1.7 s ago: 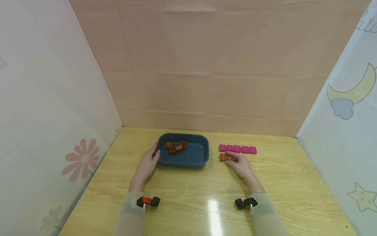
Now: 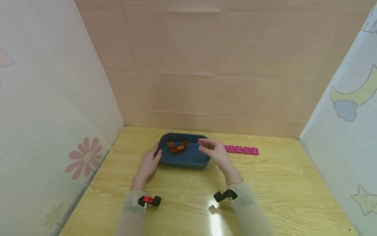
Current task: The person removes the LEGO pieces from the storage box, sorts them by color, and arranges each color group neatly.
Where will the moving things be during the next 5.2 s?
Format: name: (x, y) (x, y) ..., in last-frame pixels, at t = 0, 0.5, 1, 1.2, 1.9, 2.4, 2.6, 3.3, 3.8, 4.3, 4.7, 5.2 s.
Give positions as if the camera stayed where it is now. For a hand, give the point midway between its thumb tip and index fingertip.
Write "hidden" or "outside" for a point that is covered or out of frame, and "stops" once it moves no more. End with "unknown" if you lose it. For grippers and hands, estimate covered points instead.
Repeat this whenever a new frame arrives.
right hand: (201, 145) (187, 145) (184, 146) (183, 148) (182, 149) (182, 150) (181, 150) (181, 152) (180, 153) (180, 155) (180, 155) (181, 149)

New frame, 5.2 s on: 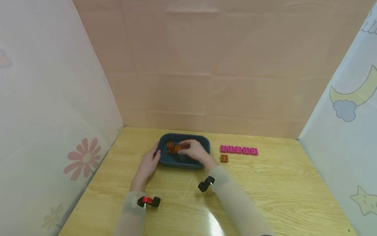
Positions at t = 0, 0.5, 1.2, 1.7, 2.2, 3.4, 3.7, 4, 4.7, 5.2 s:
orange LEGO brick: (178, 149) (186, 146) (222, 151) (230, 152) (233, 154) (233, 159) stops
right hand: (180, 149) (190, 148) (226, 152) (235, 154) (239, 155) (238, 160) stops

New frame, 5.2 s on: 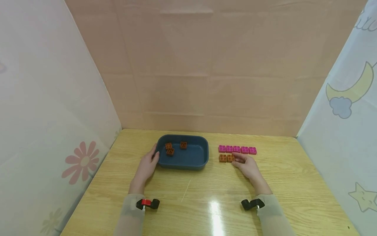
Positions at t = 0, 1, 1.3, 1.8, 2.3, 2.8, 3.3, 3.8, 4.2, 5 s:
right hand: (236, 159) (238, 158) (238, 156) (239, 154) (231, 150) (196, 147) (187, 144) (186, 146) (186, 150) (182, 145)

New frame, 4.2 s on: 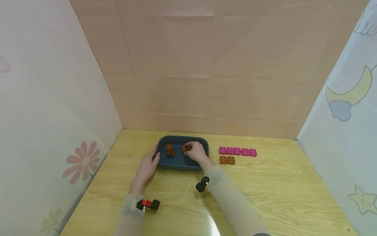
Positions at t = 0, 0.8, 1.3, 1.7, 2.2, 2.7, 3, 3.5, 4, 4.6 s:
orange LEGO brick: (185, 149) (183, 144) (186, 141) (197, 147) (214, 150) (232, 156) (237, 155) (240, 157) stops
right hand: (186, 151) (182, 146) (186, 141) (199, 148) (215, 150) (235, 156) (240, 156) (245, 157) (245, 160) (244, 161)

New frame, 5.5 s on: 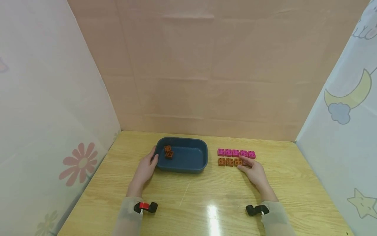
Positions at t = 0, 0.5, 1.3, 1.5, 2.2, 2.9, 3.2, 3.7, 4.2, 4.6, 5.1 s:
right hand: (243, 162) (243, 162) (245, 160) (246, 159) (228, 153) (189, 153) (181, 154) (174, 155) (173, 156) stops

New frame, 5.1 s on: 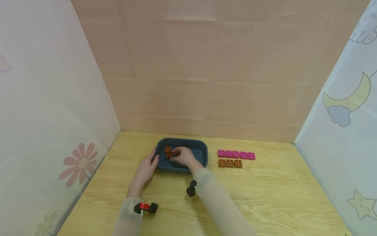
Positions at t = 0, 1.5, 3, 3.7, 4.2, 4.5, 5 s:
orange LEGO brick: (169, 155) (171, 153) (197, 147) (208, 148) (219, 148) (228, 152) (244, 156)
right hand: (172, 157) (174, 154) (198, 147) (210, 149) (222, 149) (232, 154) (248, 158)

